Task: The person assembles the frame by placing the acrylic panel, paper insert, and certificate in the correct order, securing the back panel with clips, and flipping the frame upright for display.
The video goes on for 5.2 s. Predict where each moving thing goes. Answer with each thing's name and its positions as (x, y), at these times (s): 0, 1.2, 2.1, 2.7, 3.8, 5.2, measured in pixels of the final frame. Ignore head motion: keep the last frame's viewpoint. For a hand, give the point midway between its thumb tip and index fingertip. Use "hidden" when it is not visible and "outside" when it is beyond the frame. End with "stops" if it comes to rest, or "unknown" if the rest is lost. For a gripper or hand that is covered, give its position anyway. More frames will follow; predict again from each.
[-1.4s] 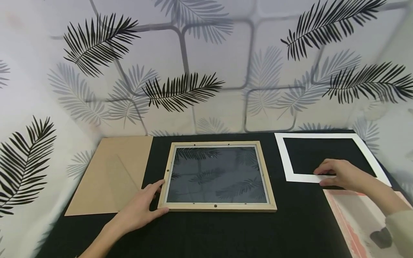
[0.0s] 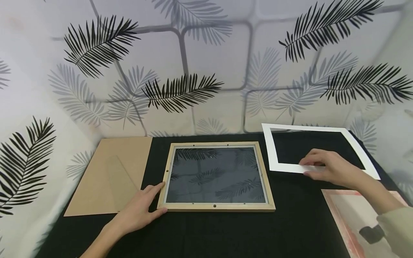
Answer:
white paper mat border: (316, 149) (260, 152) (223, 162) (216, 170) stops
right hand: (295, 167) (242, 170) (209, 182) (198, 191) (198, 192) (249, 173)

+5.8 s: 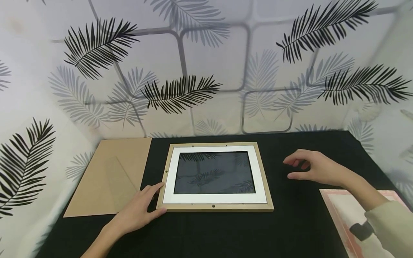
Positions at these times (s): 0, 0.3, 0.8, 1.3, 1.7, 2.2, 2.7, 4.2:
right hand: (280, 167) (290, 168) (315, 170) (334, 179) (345, 183) (352, 187) (355, 191) (350, 188)

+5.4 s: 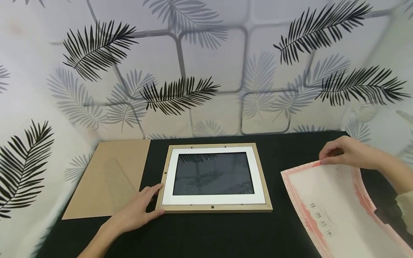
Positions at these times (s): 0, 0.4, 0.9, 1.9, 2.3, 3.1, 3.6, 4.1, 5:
red-bordered certificate with white back: (339, 211) (312, 200) (277, 200) (249, 191) (229, 184) (211, 171) (203, 164) (201, 159) (209, 146)
left hand: (169, 192) (171, 183) (201, 163) (209, 161) (188, 162) (168, 158) (159, 153) (157, 152) (162, 152)
right hand: (312, 160) (283, 150) (251, 150) (259, 137) (278, 160) (272, 157) (265, 147) (262, 143) (258, 146)

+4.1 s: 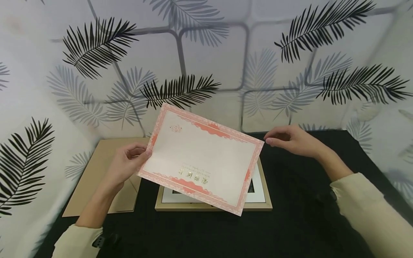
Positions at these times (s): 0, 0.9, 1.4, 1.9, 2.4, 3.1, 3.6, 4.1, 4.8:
red-bordered certificate with white back: (201, 157) (209, 144) (215, 146) (216, 148) (216, 151) (218, 169) (218, 165) (218, 164) (216, 161)
left hand: (157, 150) (162, 150) (168, 154) (170, 154) (168, 152) (171, 156) (168, 152) (168, 151) (166, 147)
right hand: (262, 141) (258, 144) (269, 144) (274, 143) (273, 146) (272, 158) (270, 162) (270, 159) (258, 151)

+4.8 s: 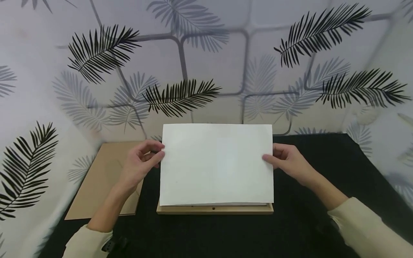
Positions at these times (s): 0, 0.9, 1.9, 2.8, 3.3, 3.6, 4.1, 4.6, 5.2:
red-bordered certificate with white back: (217, 163) (220, 172) (222, 174) (215, 176) stops
left hand: (168, 150) (173, 160) (181, 159) (175, 162) (174, 162) (172, 163) (170, 170) stops
right hand: (259, 154) (262, 160) (258, 160) (251, 164) (252, 165) (252, 165) (258, 168) (258, 169) (255, 166)

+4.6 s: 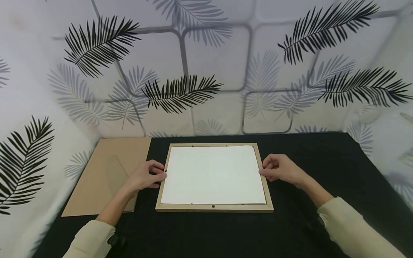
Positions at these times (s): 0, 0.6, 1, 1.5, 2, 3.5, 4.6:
left hand: (169, 169) (171, 166) (174, 166) (174, 168) (146, 173) (91, 196) (86, 197)
right hand: (258, 167) (255, 164) (251, 164) (251, 164) (252, 165) stops

